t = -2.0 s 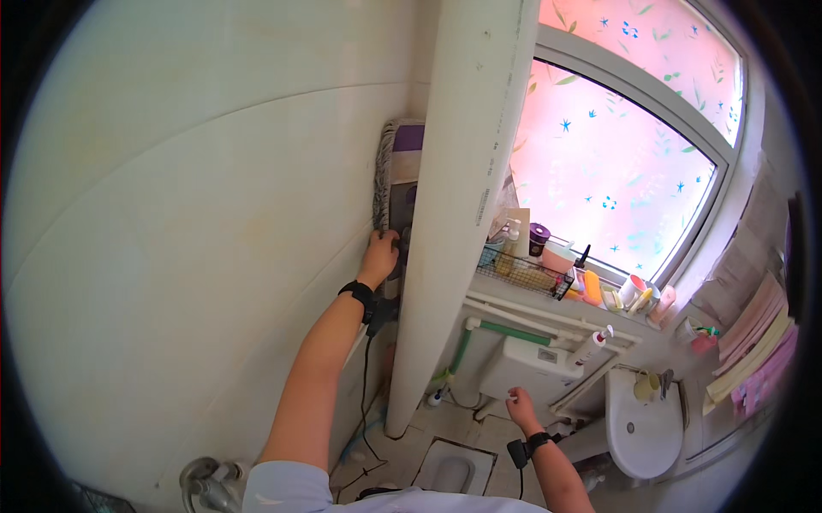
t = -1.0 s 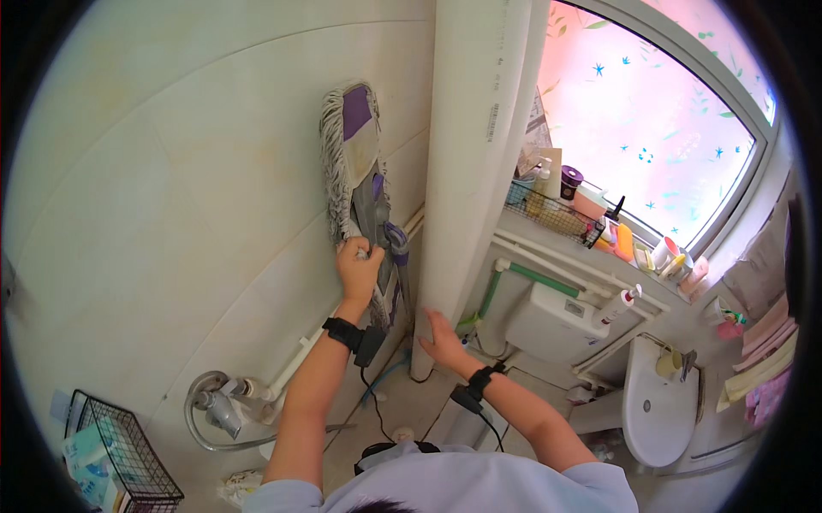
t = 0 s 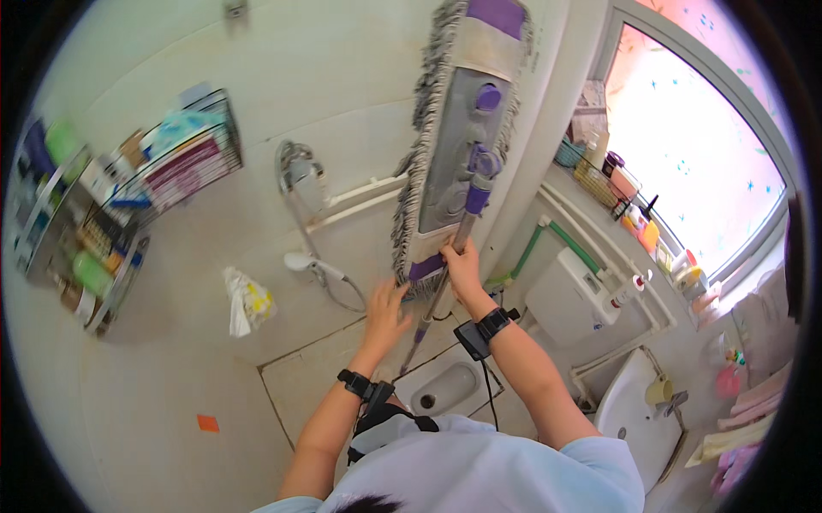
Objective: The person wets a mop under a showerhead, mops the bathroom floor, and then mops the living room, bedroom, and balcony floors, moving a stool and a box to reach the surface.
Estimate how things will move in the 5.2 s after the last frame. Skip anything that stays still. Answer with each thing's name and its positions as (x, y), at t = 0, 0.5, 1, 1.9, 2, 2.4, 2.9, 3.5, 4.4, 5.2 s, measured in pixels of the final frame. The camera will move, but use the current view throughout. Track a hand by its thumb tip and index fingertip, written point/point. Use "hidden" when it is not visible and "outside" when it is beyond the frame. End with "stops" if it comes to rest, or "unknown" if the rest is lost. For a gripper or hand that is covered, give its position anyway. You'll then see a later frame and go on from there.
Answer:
purple and gray flat mop: (462, 231) (444, 312) (402, 405) (374, 456) (368, 447) (356, 434) (365, 431) (350, 334) (342, 266) (327, 273)
left hand: (409, 313)/(406, 281) (357, 430)/(327, 402) (329, 489)/(321, 486) outside outside (310, 392)/(302, 391) (336, 378)/(359, 369) (334, 351)/(354, 339) (336, 284)/(334, 278) (330, 308)/(334, 306)
right hand: (443, 243)/(447, 240) (447, 270)/(457, 267) (448, 311)/(462, 311) (402, 367)/(402, 350) (381, 378)/(376, 364) (316, 395)/(298, 386) (326, 370)/(329, 358) (342, 304)/(350, 295) (348, 246)/(357, 243) (335, 258)/(342, 256)

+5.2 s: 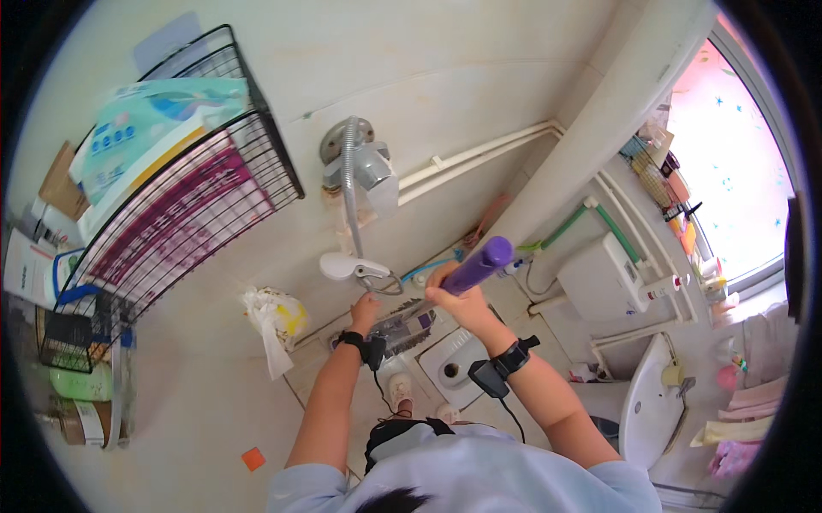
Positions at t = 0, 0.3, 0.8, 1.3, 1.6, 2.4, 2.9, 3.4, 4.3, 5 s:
purple and gray flat mop: (424, 305) (369, 309) (291, 386) (295, 378) (309, 369) (352, 405) (454, 427) (482, 458) (479, 466) (496, 468)
left hand: (373, 298)/(375, 293) (383, 321)/(384, 305) (300, 367)/(300, 369) (295, 360)/(300, 370) (313, 348)/(317, 363) (356, 389)/(360, 397) (453, 391)/(442, 386) (499, 447)/(500, 440) (504, 473)/(499, 468) (520, 487)/(517, 478)
right hand: (432, 285)/(441, 281) (364, 320)/(362, 311) (378, 289)/(374, 290) (394, 269)/(391, 258) (390, 270)/(382, 259) (374, 273)/(369, 264) (486, 470)/(471, 465) (530, 512)/(532, 505) outside/(515, 510) (525, 512)/(523, 503)

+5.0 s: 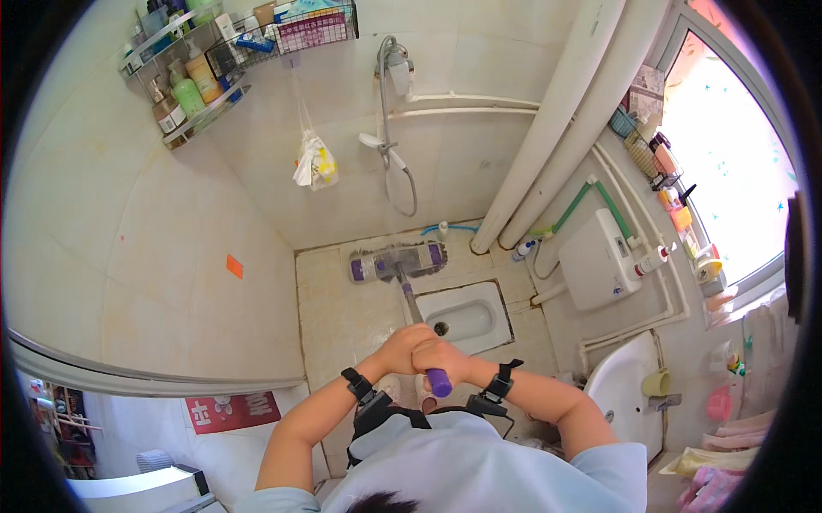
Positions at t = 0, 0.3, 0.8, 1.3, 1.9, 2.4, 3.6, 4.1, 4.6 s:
purple and gray flat mop: (411, 300) (402, 293) (402, 293) (403, 304) (396, 306) (396, 301) (400, 296) (417, 294) (418, 284)
left hand: (434, 359)/(434, 346) (421, 357)/(419, 346) (427, 358)/(427, 348) (427, 368)/(428, 356) (415, 366)/(412, 356) (413, 366)/(415, 354) (430, 354)/(427, 345) (440, 347)/(439, 335) (433, 339)/(434, 326)
right hand: (426, 385)/(427, 370) (414, 383)/(414, 368) (423, 385)/(417, 366) (417, 392)/(420, 376) (405, 390)/(404, 377) (407, 393)/(406, 375) (413, 383)/(413, 369) (424, 354)/(430, 349) (419, 345)/(425, 338)

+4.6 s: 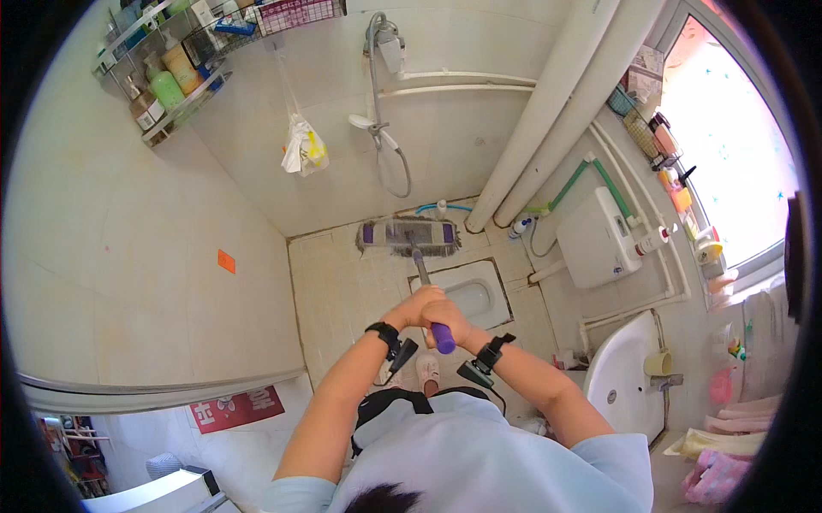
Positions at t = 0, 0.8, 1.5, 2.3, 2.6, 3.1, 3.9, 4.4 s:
purple and gray flat mop: (423, 272) (419, 274) (432, 284) (478, 207) (464, 172) (445, 154) (441, 154) (440, 173)
left hand: (439, 327)/(439, 314) (435, 343)/(437, 326) (447, 330)/(454, 311) (380, 218)/(384, 197) (378, 181)/(385, 162) (385, 148)/(386, 147) (430, 226)/(443, 210) (444, 197)/(448, 187)
right hand: (427, 335)/(433, 328) (427, 359)/(429, 345) (441, 342)/(445, 332) (494, 199)/(500, 199) (475, 174)/(482, 173) (463, 164)/(470, 163) (452, 159)/(459, 157) (447, 132)/(455, 133)

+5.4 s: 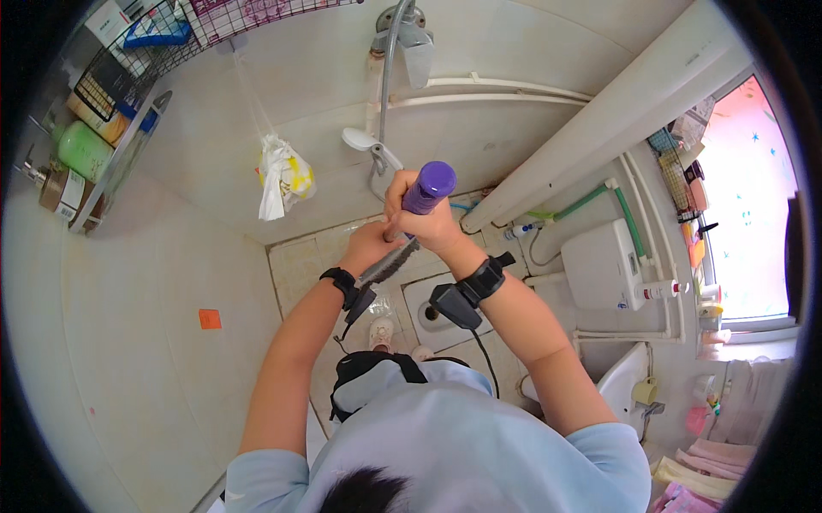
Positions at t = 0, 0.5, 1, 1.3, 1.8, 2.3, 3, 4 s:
purple and gray flat mop: (392, 233) (424, 273) (472, 325) (493, 332) (460, 370) (376, 418) (361, 391) (478, 421)
left hand: (406, 238)/(392, 228) (430, 270)/(426, 265) (459, 309)/(455, 303) (483, 319)/(486, 308) (445, 336)/(451, 337) (376, 366)/(378, 366) (368, 363)/(367, 354) (467, 384)/(476, 379)
right hand: (395, 214)/(402, 205) (452, 295)/(456, 284) (513, 361)/(522, 360) (550, 370)/(557, 363) (505, 445)/(515, 433) (433, 512)/(436, 507) (411, 446)/(419, 443) (517, 492)/(528, 486)

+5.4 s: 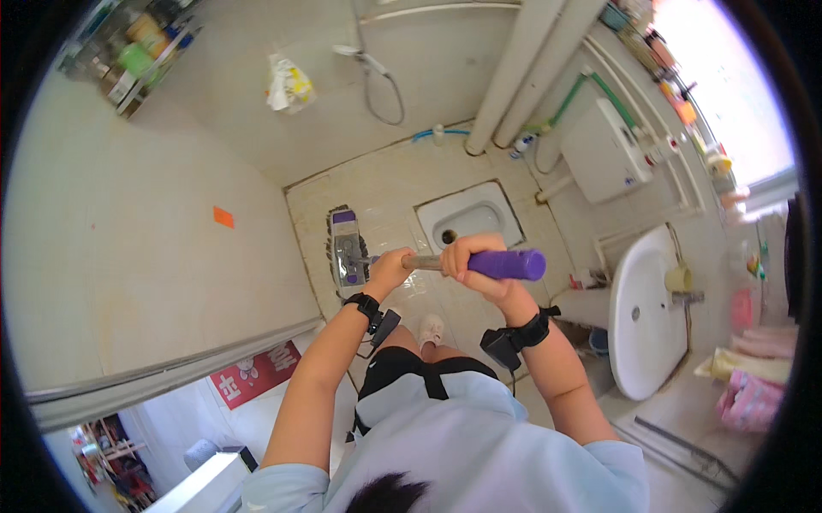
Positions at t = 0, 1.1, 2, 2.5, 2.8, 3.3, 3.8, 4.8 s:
purple and gray flat mop: (414, 262) (366, 399) (376, 472) (366, 444) (381, 473) (398, 463) (424, 436) (504, 346)
left hand: (414, 263)/(414, 258) (384, 376)/(382, 368) (394, 440)/(400, 432) (389, 419)/(396, 409) (371, 488)/(382, 486) (383, 482)/(387, 480) (409, 457)/(411, 448) (506, 383)/(504, 375)
right hand: (459, 275)/(469, 273) (367, 499)/(376, 493) outside (291, 502)/(297, 502) outside outside (372, 483)/(377, 485) (481, 408)/(487, 413)

